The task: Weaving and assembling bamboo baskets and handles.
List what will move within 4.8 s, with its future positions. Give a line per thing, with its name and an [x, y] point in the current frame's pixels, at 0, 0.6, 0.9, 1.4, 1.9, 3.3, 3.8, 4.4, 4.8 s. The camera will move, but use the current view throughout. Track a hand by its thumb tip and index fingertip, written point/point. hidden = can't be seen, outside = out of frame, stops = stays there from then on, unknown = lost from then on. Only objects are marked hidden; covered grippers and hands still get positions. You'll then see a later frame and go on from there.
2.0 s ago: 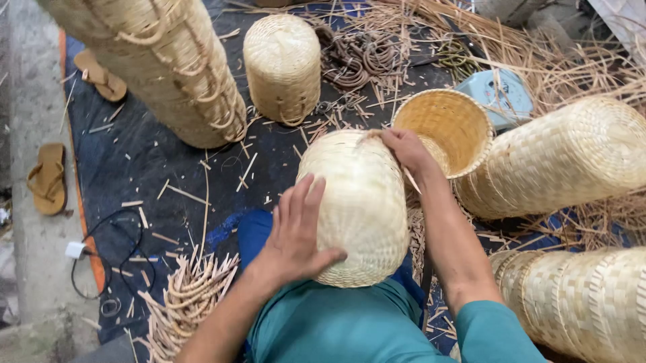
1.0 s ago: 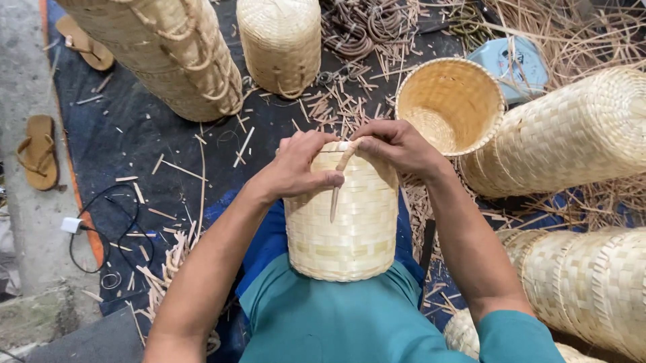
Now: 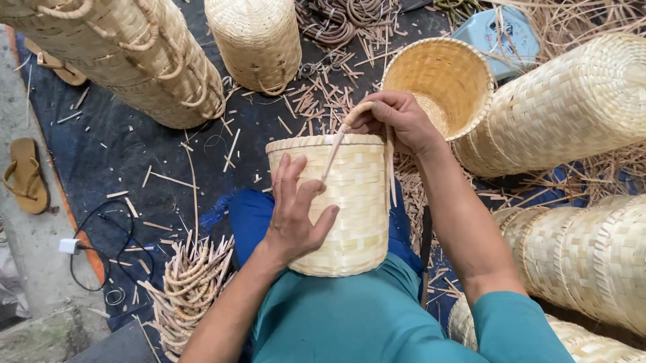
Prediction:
woven bamboo basket: [331, 205] [327, 204] [327, 202] [326, 202] [327, 201] [331, 195] [332, 189] [326, 196] [323, 204]
curved wrapped bamboo handle: [358, 111] [360, 100] [356, 103] [338, 122] [335, 128] [330, 131] [325, 132] [320, 126] [299, 129]
left hand: [334, 208]/[321, 188] [340, 200]/[316, 185] [342, 200]/[318, 184] [344, 204]/[318, 187] [343, 225]/[323, 212] [302, 132]/[309, 130] [304, 128]/[305, 124] [294, 121]/[305, 140] [279, 117]/[310, 134]
right hand: [374, 104]/[360, 105] [374, 95]/[368, 100] [363, 101]/[359, 97] [336, 126]/[332, 122] [337, 132]/[329, 123] [366, 171]/[359, 165] [343, 179]/[350, 171] [332, 143]/[339, 127] [310, 138]/[315, 131]

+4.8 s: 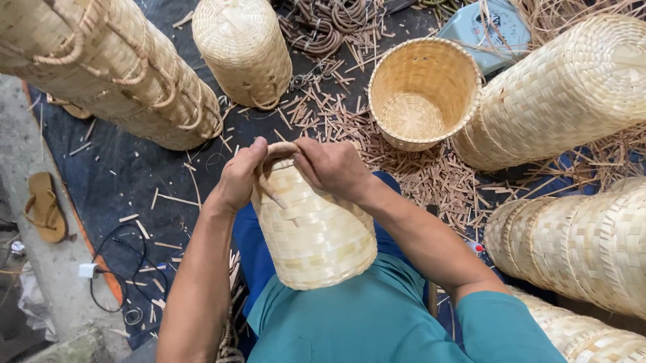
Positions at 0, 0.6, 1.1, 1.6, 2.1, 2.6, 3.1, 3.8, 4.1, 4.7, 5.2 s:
woven bamboo basket: [313, 220] [322, 211] [328, 220] [325, 213] [322, 214] [343, 193] [359, 209] [360, 208] [363, 202] [364, 203] [359, 207]
curved wrapped bamboo handle: [283, 148] [307, 149] [312, 153] [319, 155] [310, 146] [282, 169] [300, 221] [306, 219] [302, 207] [303, 207] [295, 225]
left hand: [262, 139]/[296, 150] [285, 136]/[310, 152] [292, 134]/[311, 160] [309, 145]/[312, 159] [301, 147]/[308, 141] [261, 174]/[275, 168] [307, 227]/[299, 200] [318, 223]/[313, 213] [321, 255]/[321, 224] [326, 250]/[323, 238] [323, 237]/[291, 201]
right hand: [293, 156]/[298, 149] [316, 161]/[321, 148] [315, 161]/[333, 164] [322, 163]/[335, 167] [307, 153]/[332, 160] [389, 153]/[383, 139] [373, 182]/[364, 152] [375, 182]/[368, 154] [380, 164]/[370, 143] [374, 164]/[363, 147] [371, 178]/[363, 152]

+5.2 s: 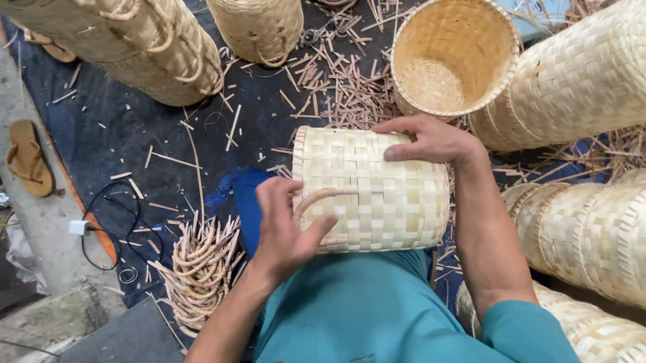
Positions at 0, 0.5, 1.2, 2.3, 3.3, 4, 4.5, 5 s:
woven bamboo basket: [370, 190] [370, 190] [371, 190] [351, 181] [273, 219] [286, 224] [291, 213] [291, 209]
curved wrapped bamboo handle: [303, 206] [308, 200] [309, 225] [305, 200] [251, 161] [283, 168] [288, 144] [295, 159]
left hand: [332, 220]/[300, 181] [326, 196]/[315, 195] [321, 196]/[331, 174] [290, 200]/[314, 190] [250, 119]/[263, 155] [272, 196]/[259, 166] [279, 151]/[273, 131] [280, 181]/[283, 139]
right hand: [385, 159]/[376, 131] [384, 161]/[375, 132] [376, 185]/[381, 133] [350, 186]/[356, 131] [318, 131]/[312, 98] [318, 177]/[310, 158] [283, 146]/[275, 137] [288, 167]/[287, 163]

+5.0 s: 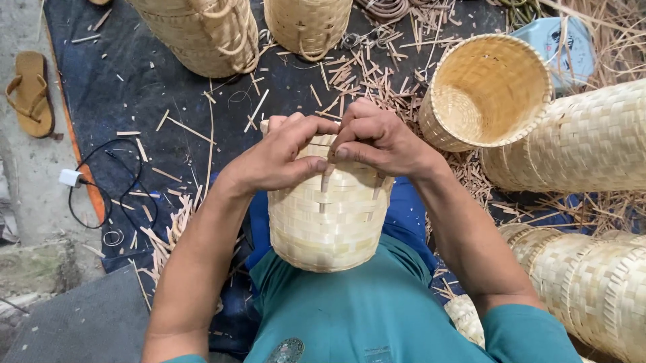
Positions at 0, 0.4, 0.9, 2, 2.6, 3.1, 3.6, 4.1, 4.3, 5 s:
woven bamboo basket: [328, 199] [328, 198] [340, 200] [390, 188] [392, 197] [385, 191] [383, 190] [384, 191] [382, 191] [377, 188]
curved wrapped bamboo handle: [343, 151] [331, 141] [339, 145] [327, 194] [331, 206] [318, 198] [316, 197] [318, 203] [316, 204] [325, 204]
left hand: [322, 169]/[333, 130] [300, 161]/[302, 131] [334, 140]/[337, 126] [315, 198]/[325, 181] [317, 209]/[335, 213] [306, 198]/[326, 206] [303, 198]/[323, 205] [305, 202]/[323, 211] [310, 204]/[307, 180] [350, 201]/[327, 196]
right hand: [338, 157]/[336, 153] [370, 123]/[362, 107] [343, 162]/[356, 154] [476, 151]/[449, 131] [472, 165]/[446, 144] [463, 152]/[440, 137] [460, 150]/[437, 134] [461, 154]/[440, 134] [462, 154]/[441, 134] [456, 158]/[433, 131]

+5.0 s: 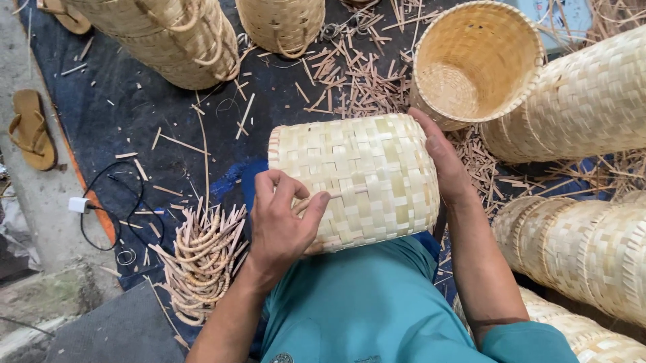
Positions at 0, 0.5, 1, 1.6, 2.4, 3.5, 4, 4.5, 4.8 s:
woven bamboo basket: [354, 182] [354, 182] [356, 174] [352, 171] [357, 170] [347, 166] [348, 169] [329, 143] [299, 172]
curved wrapped bamboo handle: [301, 206] [298, 209] [289, 202] [287, 187] [292, 179] [276, 179] [278, 180] [266, 199] hidden
left hand: [326, 200]/[303, 197] [321, 203]/[302, 200] [306, 246]/[300, 213] [312, 224]/[300, 210] [317, 213]/[289, 178] [292, 200]/[292, 186] [294, 201]/[293, 187] [277, 222]/[269, 189] [228, 199]/[242, 179]
right hand: [431, 140]/[408, 113] [430, 138]/[409, 112] [427, 125]/[410, 108] [417, 113]/[398, 105] [427, 124]/[405, 117] [418, 115]/[395, 111] [419, 120]/[397, 114] [412, 145]/[394, 129] [375, 209]/[382, 135]

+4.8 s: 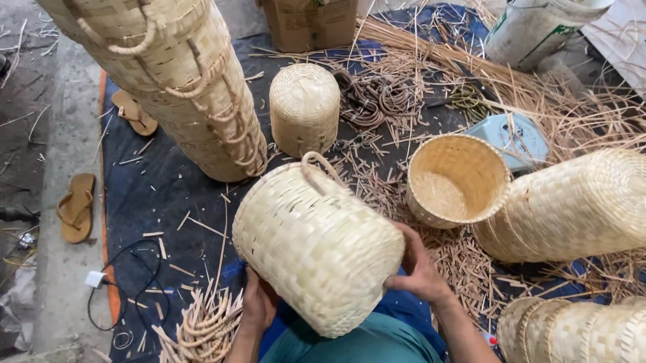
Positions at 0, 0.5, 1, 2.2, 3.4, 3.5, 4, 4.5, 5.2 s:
woven bamboo basket: [318, 247] [359, 211] [324, 69] [310, 70] stops
woven bamboo basket without handles: [457, 180] [457, 180] [457, 180] [457, 180] [446, 187] [411, 197] [379, 221] [377, 241] [390, 243]
left hand: [251, 266]/[264, 249] [311, 248]/[304, 232] [285, 122]/[262, 108] [288, 249]/[279, 240] [286, 257]/[277, 245] [281, 244]/[263, 223] [328, 221]/[320, 224] [341, 256]/[348, 241] [349, 263]/[355, 248]
right hand: [386, 287]/[392, 221] [418, 222]/[422, 197] [386, 40]/[387, 21] [379, 171]/[387, 159] [434, 220]/[431, 208] [442, 225]/[437, 218] [438, 187]/[441, 162] [409, 252]/[428, 212] [362, 285]/[411, 225]

